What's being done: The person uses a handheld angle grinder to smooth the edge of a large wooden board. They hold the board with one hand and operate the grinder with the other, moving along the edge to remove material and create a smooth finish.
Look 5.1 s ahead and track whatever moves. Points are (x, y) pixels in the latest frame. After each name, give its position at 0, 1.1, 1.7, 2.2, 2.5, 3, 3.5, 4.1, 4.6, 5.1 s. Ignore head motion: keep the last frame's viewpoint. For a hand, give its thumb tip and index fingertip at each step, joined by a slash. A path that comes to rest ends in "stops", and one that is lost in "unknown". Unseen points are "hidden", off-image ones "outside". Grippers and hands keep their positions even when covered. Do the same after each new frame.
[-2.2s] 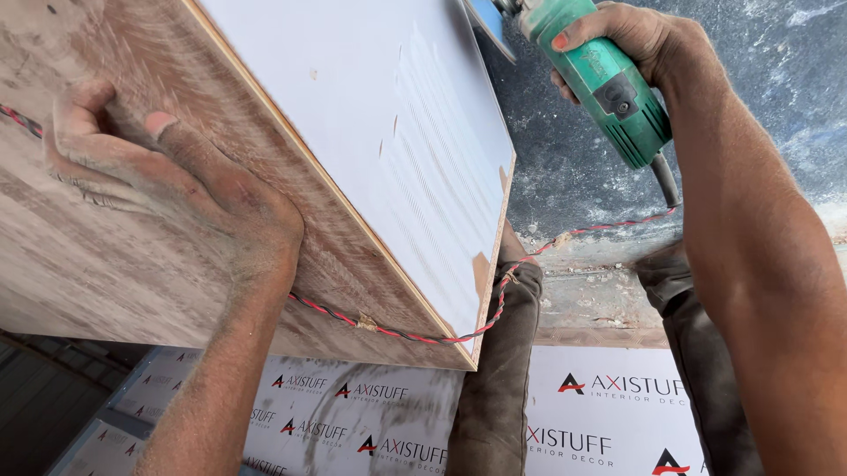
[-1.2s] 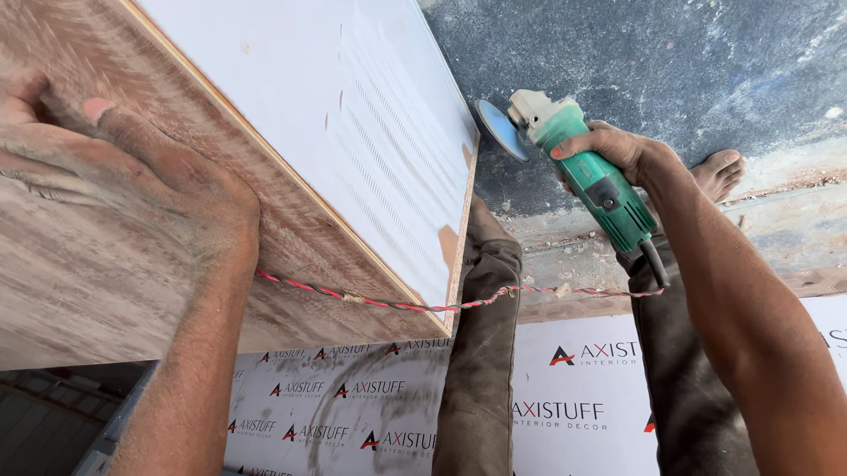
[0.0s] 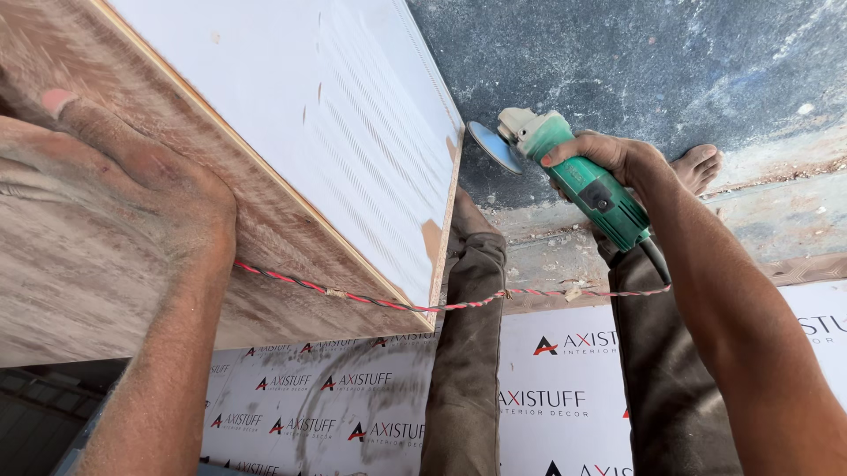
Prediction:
green angle grinder: (574, 172) (567, 170) (525, 48) (563, 132) (574, 184) (526, 47) (559, 111) (573, 190) (532, 52) (554, 111)
left hand: (165, 143)/(95, 132) (165, 142)/(95, 127) (157, 131)/(89, 113) (155, 129)/(87, 111) (157, 132)/(91, 114) (156, 145)/(98, 123) (162, 130)/(90, 119) (169, 124)/(99, 112) (167, 122)/(96, 104) (176, 119)/(105, 98)
right hand: (545, 162)/(547, 169) (541, 162)/(549, 174) (495, 43)/(503, 27) (536, 134)/(549, 123) (554, 185)/(564, 169) (490, 44)/(494, 29) (524, 118)/(532, 106) (551, 191)/(558, 172) (494, 55)/(503, 22) (524, 123)/(533, 90)

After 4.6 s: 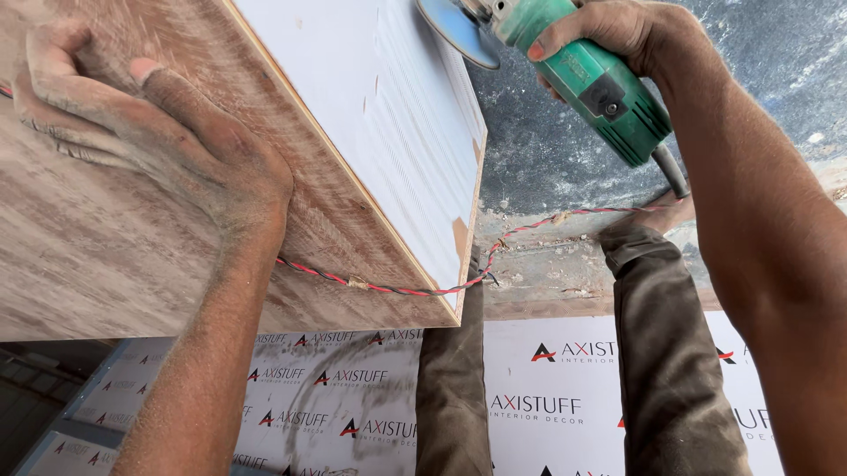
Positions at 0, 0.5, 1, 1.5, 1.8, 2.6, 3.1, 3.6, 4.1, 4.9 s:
green angle grinder: (572, 63) (584, 122) (588, 198) (622, 272) (695, 334) hidden hidden hidden hidden hidden
left hand: (213, 103)/(152, 80) (223, 101)/(162, 74) (236, 101)/(175, 70) (218, 83)/(135, 46) (538, 415)/(510, 350) unknown
right hand: (537, 63)/(543, 32) (556, 132)/(562, 101) (564, 200)/(577, 172) (611, 264)/(600, 249) (700, 333)/(652, 299) unknown

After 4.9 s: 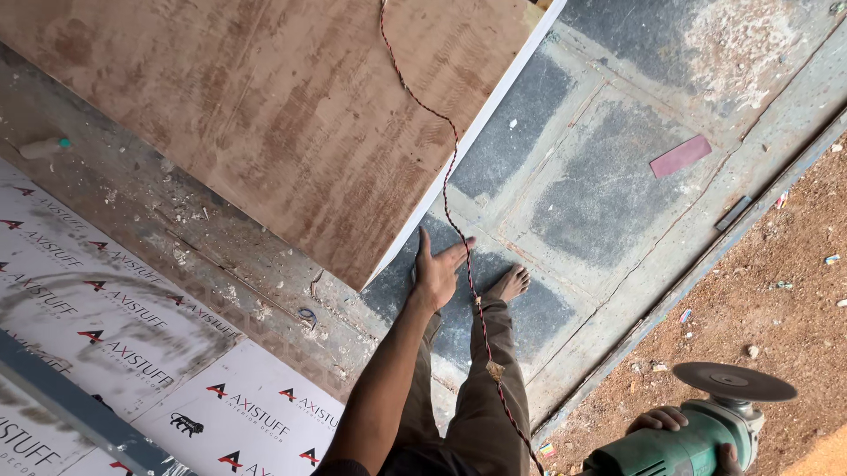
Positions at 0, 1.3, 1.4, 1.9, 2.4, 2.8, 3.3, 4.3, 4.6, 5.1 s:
green angle grinder: (682, 440) (491, 194) (490, 196) (450, 253) (419, 292) (459, 215) (470, 208) (413, 304) (459, 228) (487, 206)
left hand: (420, 233)/(472, 238) (351, 231)/(371, 180) (342, 241)/(362, 194) (328, 250)/(346, 222) (349, 246)/(357, 215) (399, 194)/(418, 134) (403, 190)/(424, 127) stops
right hand: (724, 430)/(679, 404) (487, 176)/(479, 182) (487, 177)/(482, 183) (446, 239)/(442, 244) (419, 279)/(414, 280) (461, 203)/(453, 205) (469, 193)/(462, 201) (414, 290)/(404, 297) (459, 216)/(452, 220) (482, 188)/(479, 191)

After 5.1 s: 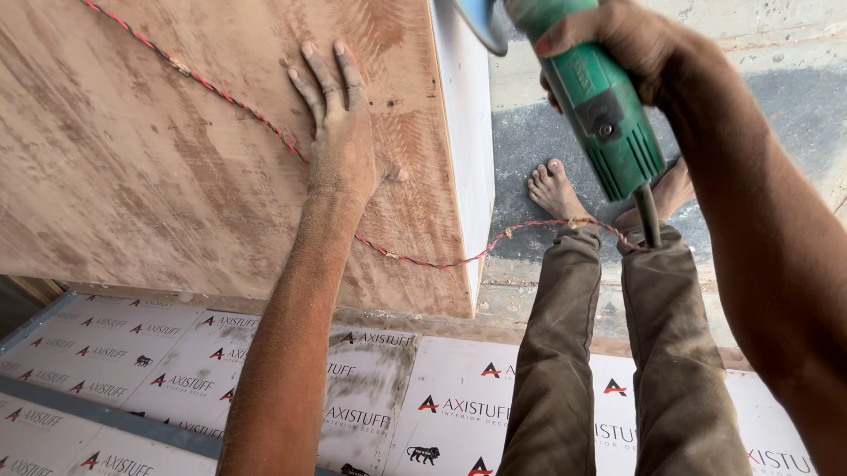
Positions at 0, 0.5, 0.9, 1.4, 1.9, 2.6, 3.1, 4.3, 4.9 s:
green angle grinder: (582, 79) (555, 257) (560, 177) (568, 55) (551, 220) (515, 157) (515, 151) stops
right hand: (545, 59)/(544, 54) (539, 253)/(545, 227) (545, 166)/(542, 156) (540, 25)/(540, 20) (534, 208)/(550, 166) (505, 148)/(501, 147) (505, 138)/(498, 141) stops

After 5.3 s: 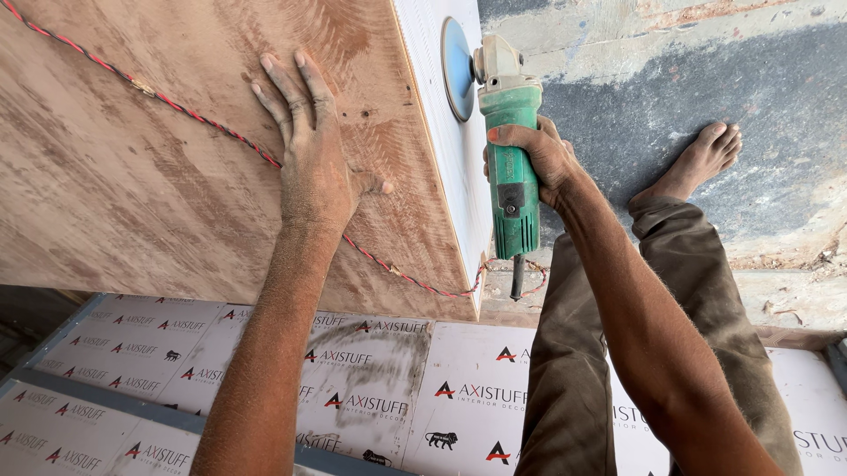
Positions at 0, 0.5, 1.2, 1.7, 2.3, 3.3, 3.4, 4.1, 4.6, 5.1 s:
green angle grinder: (510, 145) (509, 147) (508, 141) (508, 143) (512, 153) (511, 139) (509, 139) (525, 145) (511, 177) (507, 166)
left hand: (396, 187)/(301, 61) (395, 184)/(301, 60) (396, 188)/(303, 62) (396, 190)/(303, 62) (401, 203)/(305, 66) (401, 192)/(302, 63) (399, 193)/(303, 63) (394, 187)/(304, 60) (395, 186)/(302, 58) (401, 193)/(302, 60)
right hand: (496, 137)/(496, 132) (496, 134)/(500, 128) (497, 133)/(495, 130) (496, 136)/(493, 133) (499, 142)/(502, 137) (496, 130)/(503, 121) (494, 130)/(498, 123) (513, 130)/(510, 129) (493, 172)/(494, 159) (491, 164)/(490, 154)

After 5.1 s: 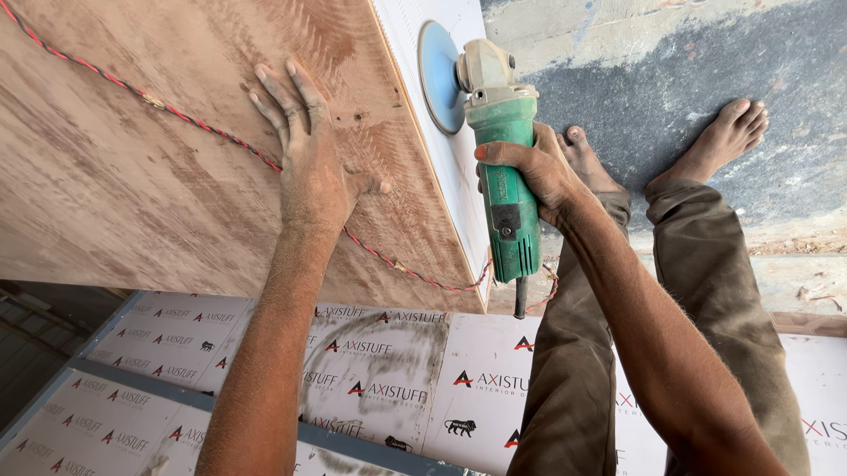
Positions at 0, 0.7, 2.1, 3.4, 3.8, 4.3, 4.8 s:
green angle grinder: (503, 159) (523, 136) (521, 100) (517, 96) (518, 96) (524, 103) (518, 94)
right hand: (485, 158)/(487, 146) (509, 123)/(508, 123) (506, 83)/(508, 86) (502, 80)/(508, 83) (505, 86)/(508, 89) (512, 90)/(515, 95) (508, 73)/(505, 86)

